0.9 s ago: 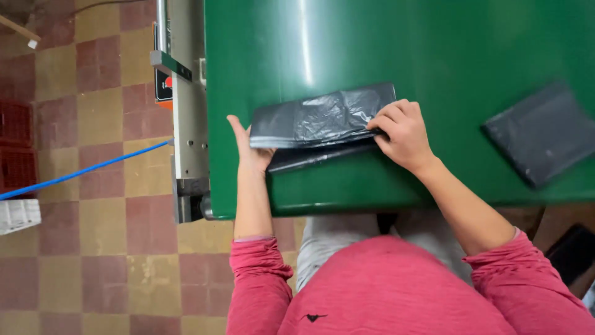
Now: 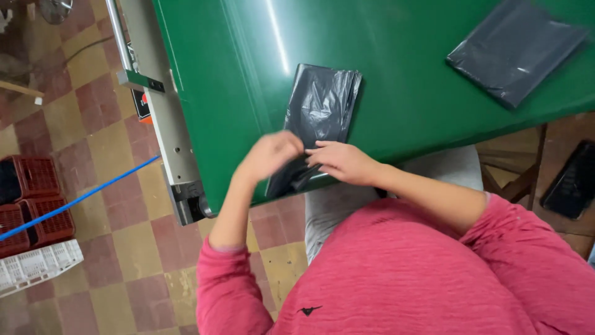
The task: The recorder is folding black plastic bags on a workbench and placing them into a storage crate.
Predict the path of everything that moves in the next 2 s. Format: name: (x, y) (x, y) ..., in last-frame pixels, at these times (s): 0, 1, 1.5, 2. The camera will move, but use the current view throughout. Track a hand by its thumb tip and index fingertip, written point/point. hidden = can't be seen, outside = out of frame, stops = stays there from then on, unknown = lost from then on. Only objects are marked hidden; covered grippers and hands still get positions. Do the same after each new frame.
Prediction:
folded black plastic bag: (316, 126) (474, 80) (531, 54) (515, 58)
left hand: (292, 145)/(296, 154) (436, 79)/(418, 78) (517, 40)/(498, 18) (498, 46)/(482, 23)
right hand: (320, 169)/(308, 161) (494, 87)/(535, 65) (555, 55)/outside (552, 57)/outside

